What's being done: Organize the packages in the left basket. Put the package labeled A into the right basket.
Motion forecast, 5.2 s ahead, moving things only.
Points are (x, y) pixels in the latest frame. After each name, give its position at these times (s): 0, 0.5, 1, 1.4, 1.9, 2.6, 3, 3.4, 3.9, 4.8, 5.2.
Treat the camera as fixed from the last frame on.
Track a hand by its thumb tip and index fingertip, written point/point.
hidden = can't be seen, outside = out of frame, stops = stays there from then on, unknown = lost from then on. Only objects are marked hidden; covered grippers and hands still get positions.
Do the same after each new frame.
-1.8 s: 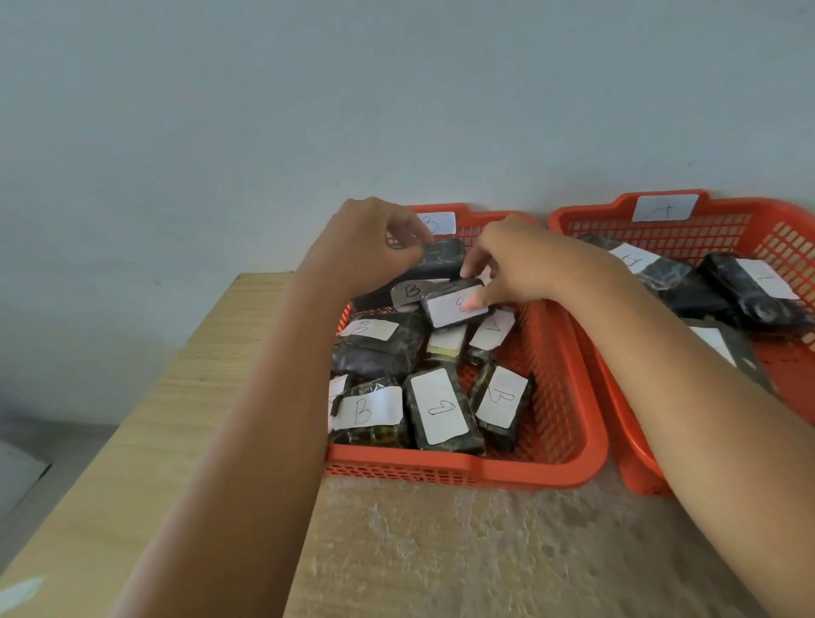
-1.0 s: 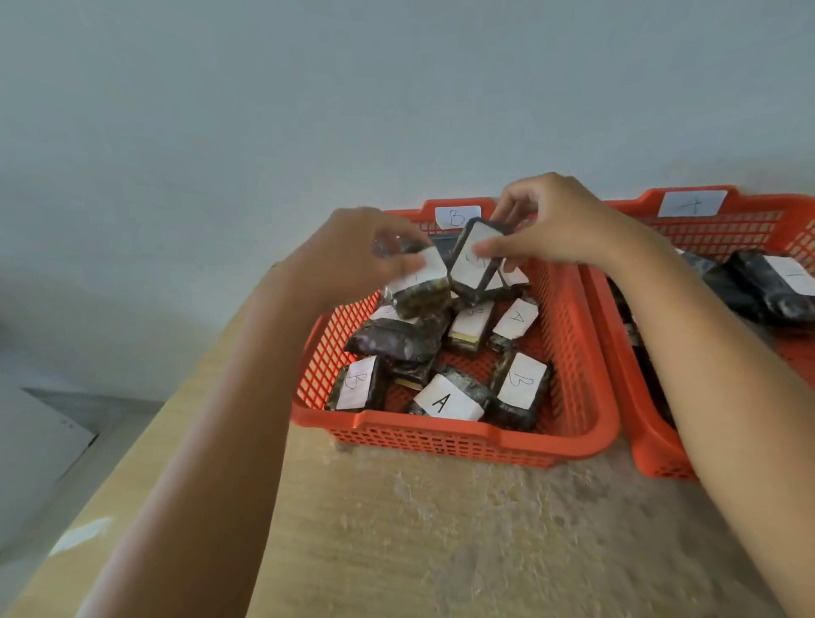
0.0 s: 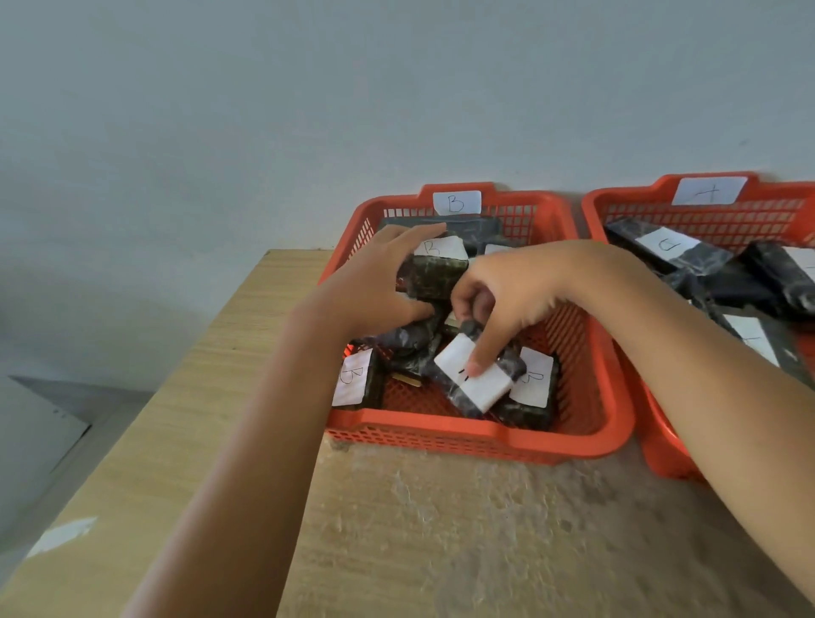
long black box labeled B: (452, 232) (452, 232) (452, 232) (452, 232) (452, 232) (452, 232) (452, 232) (451, 225) (446, 202) stops
small black box labeled B: (499, 251) (499, 251) (499, 251) (499, 251) (499, 251) (499, 251) (499, 251) (499, 251) (459, 276) hidden hidden
chunky olive package labeled B: (437, 268) (430, 265) (430, 265) (430, 265) (430, 265) (431, 264) (423, 297) (439, 323) stops
dark rectangular package labeled B: hidden hidden hidden hidden hidden (546, 324) (524, 320) (519, 398) stops
black square package labeled A: (476, 370) (470, 310) (605, 285) (763, 309) outside stops
small flat dark packet: (407, 371) (458, 350) (535, 319) (556, 320) (536, 335) (414, 402) stops
left hand: (431, 311)/(445, 227) (444, 380)/(402, 343) (530, 334)/(511, 309) (545, 339)/(527, 335) (480, 293)/(491, 315) (439, 270)/(432, 217) (442, 286)/(448, 272) (449, 249)/(446, 210) (431, 241)/(436, 192) (425, 216)/(432, 176) (428, 225)/(433, 186)
right hand: (468, 375)/(472, 337) (452, 299)/(441, 274) (620, 285)/(614, 231) outside/(809, 255) (559, 367)/(554, 297) (533, 297)/(517, 288) (474, 279)/(509, 313) (496, 256)/(492, 239) (452, 252)/(442, 252) (436, 283)/(427, 259) (440, 288)/(415, 269)

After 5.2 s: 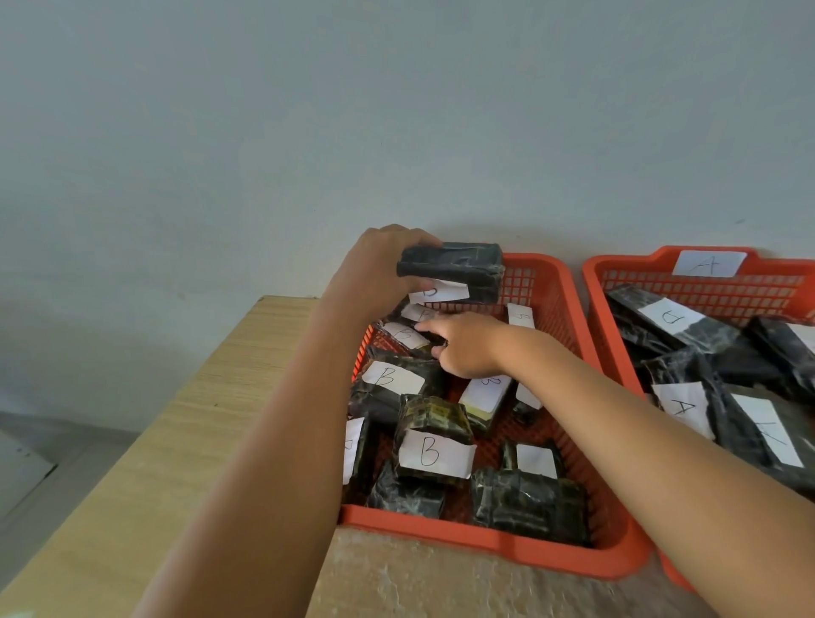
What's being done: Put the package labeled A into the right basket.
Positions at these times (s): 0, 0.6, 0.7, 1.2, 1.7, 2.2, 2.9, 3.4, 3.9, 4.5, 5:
long black box labeled B: (451, 271) (454, 274) (454, 276) (431, 293) (450, 312) (451, 324) (451, 324) (451, 324) (451, 324) (451, 324) (461, 322)
small black box labeled B: hidden hidden hidden (492, 360) (492, 360) (492, 360) (508, 371) (503, 297) (448, 312) (378, 380) (378, 380)
chunky olive package labeled B: (436, 440) (436, 440) (436, 440) (436, 440) (436, 440) (436, 440) (436, 440) (436, 440) (436, 440) (447, 438) (536, 322)
narrow package labeled B: (520, 317) (520, 317) (520, 317) (520, 317) (520, 317) (517, 326) (533, 349) (523, 345) (518, 329) (531, 411) (531, 411)
thin flat packet labeled B: (404, 336) (404, 337) (408, 333) (418, 357) stops
left hand: (427, 284)/(434, 245) (429, 287)/(439, 245) (431, 288)/(441, 248) (423, 308)/(437, 285) (468, 298)/(456, 289) (437, 364)/(461, 332) (504, 367)/(493, 353) (485, 294)/(485, 258) (441, 305)/(450, 281) (425, 297)/(420, 317) (470, 310)/(476, 291)
right hand: (437, 349)/(413, 325) (410, 352)/(431, 341) (421, 353)/(442, 348) (445, 372)/(430, 346) (532, 307)/(519, 293) (517, 330)/(501, 312) (534, 335)/(504, 330) (525, 378)/(508, 313) (507, 349)/(499, 306) (430, 459)/(417, 401) (496, 295)/(545, 278)

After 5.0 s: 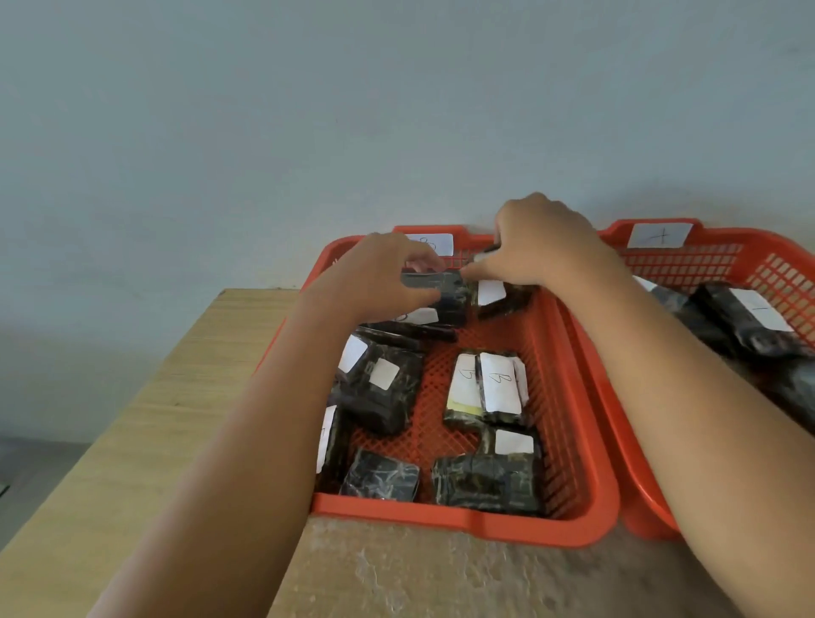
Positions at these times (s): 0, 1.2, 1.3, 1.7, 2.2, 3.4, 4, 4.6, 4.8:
long black box labeled B: (427, 298) (398, 294) stops
small black box labeled B: (353, 357) (353, 357) (353, 357) (353, 357) (358, 425) (312, 461) stops
chunky olive package labeled B: (500, 294) hidden hidden hidden (503, 311) stops
large dark pouch labeled B: (382, 386) (382, 386) (382, 386) (389, 390) (408, 376) (401, 433) stops
thin flat packet labeled B: (388, 339) (400, 341) (395, 339) (410, 338) (410, 338) (410, 338) (456, 404) (454, 298) (458, 316)
thin flat packet labeled B: (420, 330) (412, 330) (407, 327) (422, 330) (417, 302) (409, 357) (395, 353) (398, 337) (399, 338)
left hand: (437, 290)/(443, 271) (379, 337)/(381, 327) (378, 340)/(362, 323) (409, 393)/(397, 328) (442, 397)/(430, 321) (368, 336)/(397, 309) (402, 355)/(417, 334) (398, 352)/(408, 322) (406, 341)/(401, 321)
right hand: (462, 273)/(509, 254) (429, 351)/(419, 323) (430, 344)/(416, 327) (450, 334)/(439, 328) (449, 312)/(440, 298) (441, 331)/(429, 330) (423, 388)/(415, 367) (419, 271)/(413, 243) (419, 304)/(405, 279)

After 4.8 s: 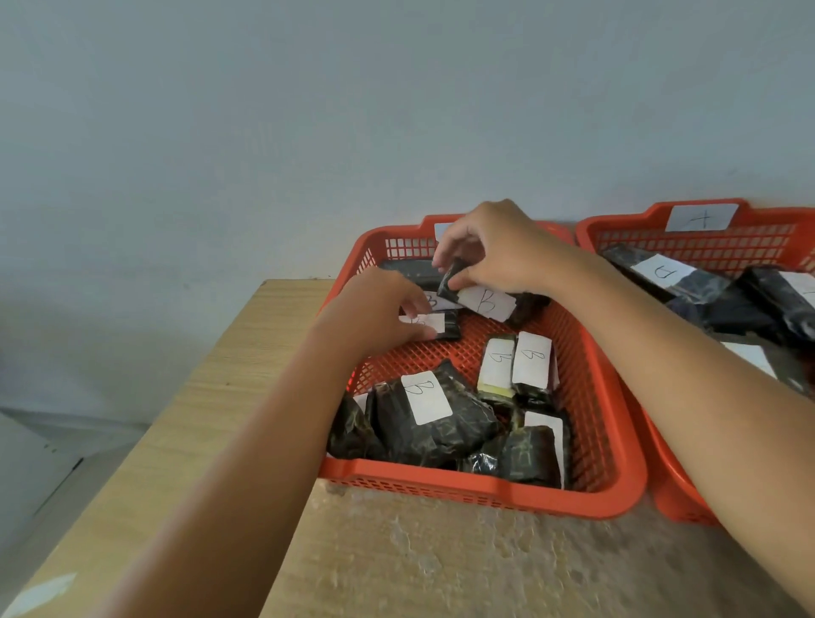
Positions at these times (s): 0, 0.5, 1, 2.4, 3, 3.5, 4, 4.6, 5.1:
yellow-edged package labeled B: (497, 368) (497, 368) (497, 368) (502, 370) (436, 282) (403, 356) stops
narrow package labeled B: (532, 363) (532, 363) (532, 363) (532, 363) (532, 363) (541, 373) (476, 335) (479, 351) (504, 338)
thin flat packet labeled B: (486, 301) (501, 318) (496, 328) (483, 330) stops
left hand: (436, 328)/(431, 309) (451, 317)/(452, 307) (419, 347)/(428, 302) (436, 320)/(448, 316) (432, 269)/(411, 223) (418, 339)/(453, 317) (433, 335)/(440, 328) (413, 313)/(437, 309) (453, 344)/(460, 330)
right hand: (449, 291)/(435, 267) (466, 312)/(458, 294) (471, 338)/(451, 304) (489, 372)/(489, 345) (440, 273)/(445, 271) (510, 363)/(494, 342) (465, 329)/(487, 322) (475, 376)/(457, 335) (483, 310)/(526, 310)

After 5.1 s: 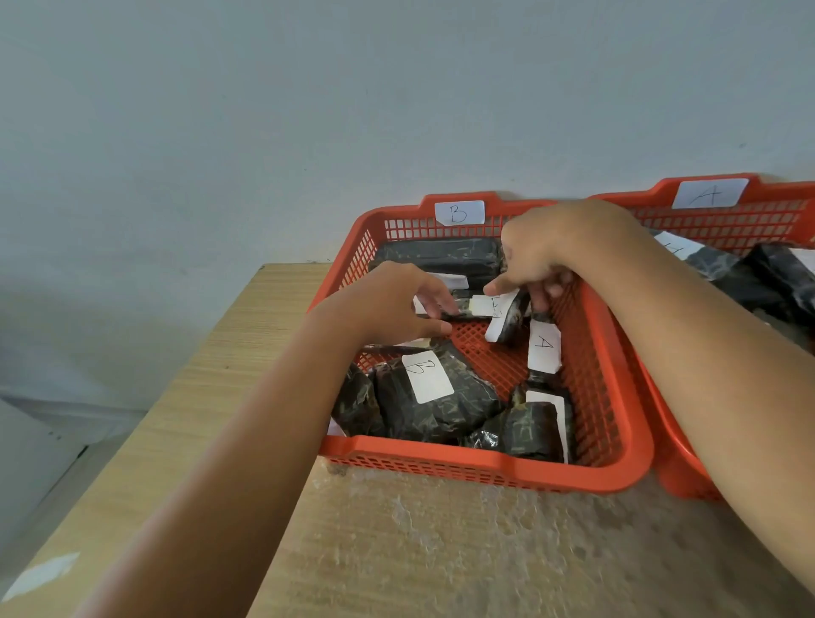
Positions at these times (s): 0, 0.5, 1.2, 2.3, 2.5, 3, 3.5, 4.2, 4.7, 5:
dark rectangular package labeled B: (528, 431) (528, 431) (528, 431) (528, 431) (528, 431) (528, 431) (528, 431) (528, 431) (541, 429) (557, 332)
narrow package labeled A: (544, 349) (544, 349) (544, 352) (804, 279) outside stops
narrow package labeled B: (506, 317) (494, 339) (475, 326) hidden hidden (475, 332) stops
large dark pouch labeled B: (433, 394) (433, 394) (433, 394) (433, 394) (433, 394) (433, 394) (433, 394) (433, 394) (450, 396) (458, 395)
black block package labeled B: (548, 413) (548, 413) (548, 413) (548, 413) (548, 413) (551, 408) (554, 361) (527, 357) (537, 360) (543, 363)
left hand: (454, 325)/(461, 311) (436, 297)/(436, 296) (465, 335)/(473, 311) (761, 281)/outside (680, 282)/(730, 271) (456, 363)/(459, 334) (432, 350)/(450, 336) (393, 342)/(412, 307) (459, 376)/(415, 339) (478, 385)/(412, 380)
right hand: (485, 290)/(528, 290) (491, 347)/(476, 319) (538, 348)/(530, 308) outside outside (554, 428)/(504, 375) (553, 355)/(529, 318) (521, 387)/(538, 347) (516, 453)/(477, 367) (543, 309)/(521, 294)

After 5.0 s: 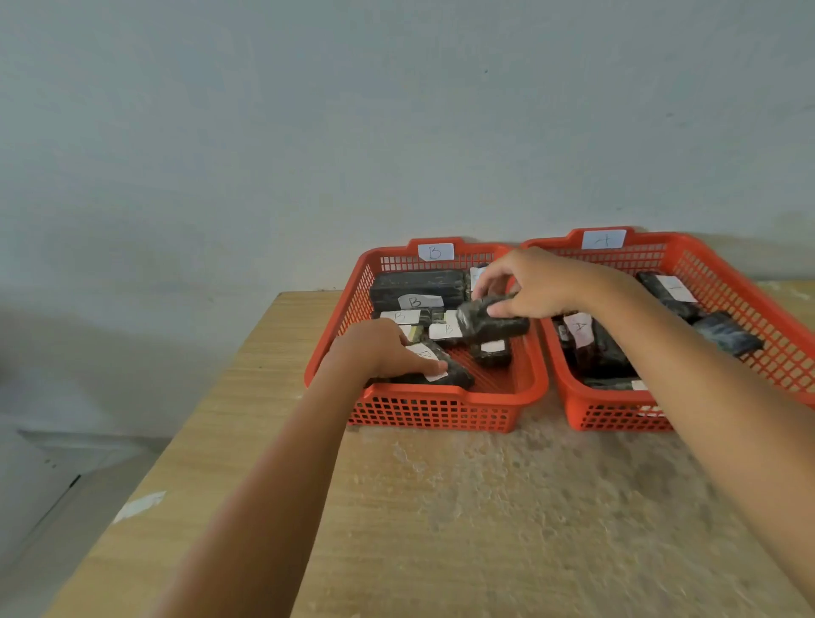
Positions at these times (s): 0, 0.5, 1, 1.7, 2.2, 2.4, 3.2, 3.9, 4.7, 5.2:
small black box labeled B: (372, 369) (372, 369) (372, 369) (372, 369) (364, 371) (359, 373) (383, 356) stops
dark rectangular package labeled B: (492, 320) (462, 303) (465, 304) (464, 306) (464, 305) (465, 305) (465, 306) (467, 295) (472, 304) (498, 377)
large dark pouch labeled B: (434, 366) (429, 333) (451, 370) (448, 368) (444, 357) (445, 367) (445, 367) (449, 371) (439, 366) hidden
left hand: (448, 362)/(403, 366) (440, 321)/(408, 332) (456, 356)/(390, 367) (411, 392)/(380, 373) (405, 368)/(399, 362) (394, 384)/(393, 386) (401, 372)/(406, 355) (454, 392)/(449, 350) (457, 292)/(443, 286) (493, 368)/(499, 362)
right hand: (486, 309)/(472, 301) (474, 290)/(451, 276) (475, 288)/(468, 274) (474, 291)/(465, 278) (479, 289)/(467, 277) (478, 290)/(467, 278) (478, 290)/(466, 278) (483, 282)/(473, 267) (487, 274)/(470, 288) (498, 270)/(472, 284)

